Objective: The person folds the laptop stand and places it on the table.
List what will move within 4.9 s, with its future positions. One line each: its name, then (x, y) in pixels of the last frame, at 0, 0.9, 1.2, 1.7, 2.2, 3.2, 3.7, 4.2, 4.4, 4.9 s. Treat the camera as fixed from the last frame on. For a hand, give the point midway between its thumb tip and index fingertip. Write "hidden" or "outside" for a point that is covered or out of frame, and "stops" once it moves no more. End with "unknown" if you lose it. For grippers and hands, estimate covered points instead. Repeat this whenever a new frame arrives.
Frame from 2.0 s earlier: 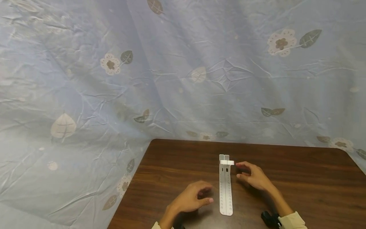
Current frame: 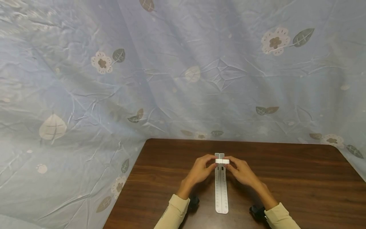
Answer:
left hand: (210, 159) (211, 157) (211, 155) (211, 154) (211, 154) (211, 158) (210, 162) (209, 165) (210, 166) (210, 170)
right hand: (216, 160) (216, 158) (217, 156) (216, 155) (216, 155) (216, 159) (217, 162) (217, 164) (217, 165) (216, 169)

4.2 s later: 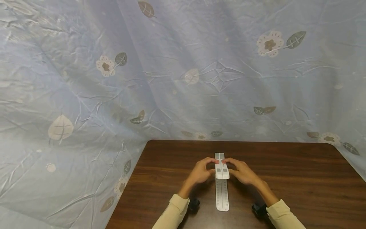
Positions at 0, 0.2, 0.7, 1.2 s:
left hand: (210, 164) (210, 165) (210, 169) (210, 172)
right hand: (217, 163) (217, 164) (216, 168) (216, 172)

